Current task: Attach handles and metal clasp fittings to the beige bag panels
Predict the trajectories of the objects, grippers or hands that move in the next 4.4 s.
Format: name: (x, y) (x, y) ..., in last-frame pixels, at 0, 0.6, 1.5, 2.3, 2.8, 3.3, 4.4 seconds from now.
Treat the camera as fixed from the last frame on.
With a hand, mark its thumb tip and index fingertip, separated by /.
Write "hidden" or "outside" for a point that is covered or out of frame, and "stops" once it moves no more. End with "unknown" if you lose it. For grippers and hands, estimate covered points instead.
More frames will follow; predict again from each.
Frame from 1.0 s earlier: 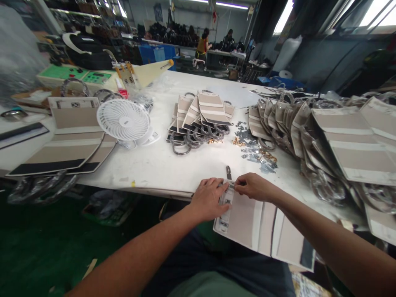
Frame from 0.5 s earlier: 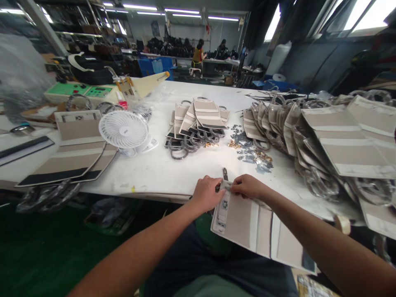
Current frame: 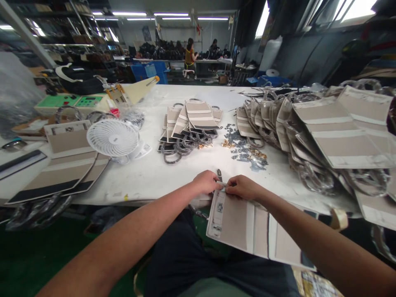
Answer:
beige bag panel with handle: (259, 227) (258, 226) (261, 224) (255, 222) (249, 216) (246, 219) (248, 223)
tape-wrapped hand tool: hidden hidden hidden (241, 176) (235, 175) (220, 173) (220, 175)
left hand: (222, 187)/(220, 187) (223, 187)/(222, 187) (223, 187)/(223, 186) (221, 187)/(222, 185) (220, 187)/(222, 185) (221, 184)/(219, 179) (219, 184)/(217, 186)
right hand: (226, 191)/(229, 193) (229, 191)/(231, 194) (229, 191)/(232, 194) (253, 155)/(255, 169) (249, 158)/(249, 169) (208, 159)/(217, 171) (220, 161)/(229, 174)

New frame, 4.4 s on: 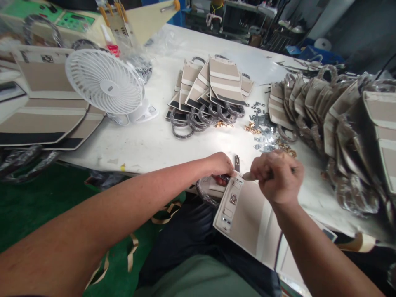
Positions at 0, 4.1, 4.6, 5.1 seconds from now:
beige bag panel with handle: (269, 233) (18, 115) stops
beige and burgundy bag panel with handle: (226, 80) hidden hidden (186, 195)

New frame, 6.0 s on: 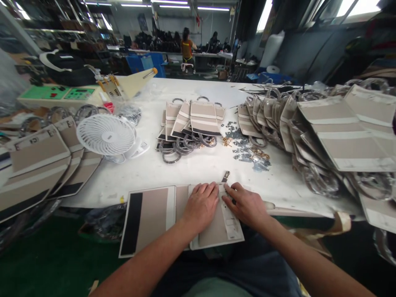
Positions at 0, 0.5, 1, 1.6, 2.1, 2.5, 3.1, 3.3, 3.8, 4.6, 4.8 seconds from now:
tape-wrapped hand tool: (265, 205) (265, 205) (265, 205) (265, 205) (265, 205) (265, 205) (265, 205) (265, 205) (241, 181) (229, 177) (222, 179)
small metal backing plate: hidden hidden (258, 166) (259, 167) (254, 164) (219, 190) (219, 189) (219, 188) (221, 190) stops
left hand: (217, 198)/(219, 187) (215, 198)/(220, 187) (215, 197)/(218, 186) (216, 198)/(219, 187) (217, 199)/(219, 188) (216, 200)/(217, 188) (216, 199)/(219, 188) (216, 199)/(220, 189) (220, 192)/(220, 191) (216, 186)/(213, 187) (217, 187)/(212, 188)
right hand: (225, 196)/(224, 186) (223, 196)/(223, 188) (262, 169)/(260, 168) (262, 167)/(262, 166) (257, 164)/(257, 164) (222, 190)/(221, 193) (223, 190)/(223, 192) (224, 189)/(223, 190) (246, 155)/(245, 166) (217, 168)/(224, 182) (207, 176)/(216, 187)

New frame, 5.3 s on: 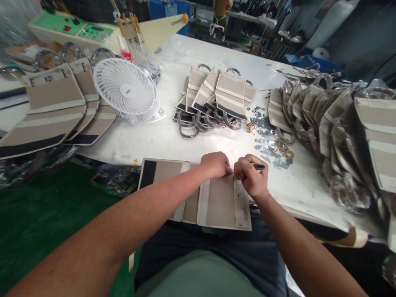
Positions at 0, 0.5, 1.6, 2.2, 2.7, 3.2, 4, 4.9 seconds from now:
tape-wrapped hand tool: (251, 167) (259, 169) (250, 188) (253, 189) (264, 146) (267, 165) (247, 187) (253, 185)
small metal clasp washer: hidden hidden hidden hidden hidden (253, 172) (241, 198) (243, 197)
left hand: (232, 174)/(227, 174) (233, 174)/(229, 169) (237, 234)/(241, 197) (238, 241)/(241, 199) (235, 232)/(239, 198) (233, 231)/(240, 198) (234, 234)/(244, 205) (234, 233)/(244, 205)
right hand: (246, 160)/(251, 174) (251, 160)/(253, 174) (245, 193)/(245, 197) (245, 196)/(248, 200) (257, 148)/(260, 146) (254, 173)/(252, 168) (245, 196)/(241, 195) (246, 192)/(248, 191)

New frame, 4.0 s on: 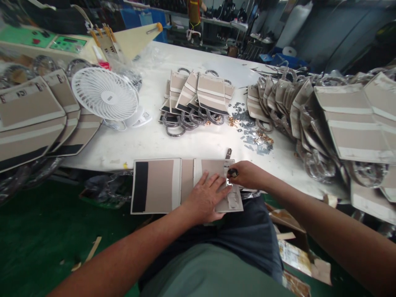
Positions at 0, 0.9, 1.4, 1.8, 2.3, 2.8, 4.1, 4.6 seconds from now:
beige and burgundy bag panel with handle: (186, 186) (187, 186) (187, 185) (187, 185) (187, 186) (189, 185) (188, 187) (211, 202)
tape-wrapped hand tool: (233, 172) (237, 169) (248, 172) (246, 170) (249, 171) (250, 173) (257, 176) (307, 174)
left hand: (226, 214)/(232, 187) (226, 213)/(231, 188) (225, 214)/(231, 187) (225, 214)/(232, 187) (225, 214)/(232, 187) (226, 214)/(232, 188) (225, 213)/(233, 191) (213, 190)/(209, 149)
right hand: (232, 180)/(229, 180) (232, 176)/(233, 175) (264, 150)/(261, 165) (253, 154)/(251, 168) (257, 153)/(254, 167) (259, 157)/(255, 171) (248, 166)/(250, 181) (298, 180)/(292, 152)

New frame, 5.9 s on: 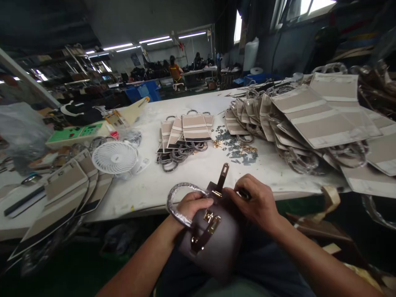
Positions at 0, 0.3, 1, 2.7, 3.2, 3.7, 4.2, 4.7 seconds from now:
beige and burgundy bag panel with handle: (215, 233) (214, 231) (223, 234) (200, 222) (213, 248) (214, 238) (218, 223) (220, 212)
tape-wrapped hand tool: (243, 195) (231, 195) (235, 208) hidden (240, 214) (244, 215) (248, 216) (251, 217)
left hand: (216, 199)/(215, 200) (218, 205)/(217, 209) (222, 216)/(229, 213) (214, 216)/(222, 206) (223, 228)/(225, 225) (214, 204)/(215, 205) (204, 213)/(195, 191) (206, 198)/(203, 200)
right hand: (225, 191)/(230, 193) (221, 196)/(217, 188) (224, 205)/(233, 209) unknown

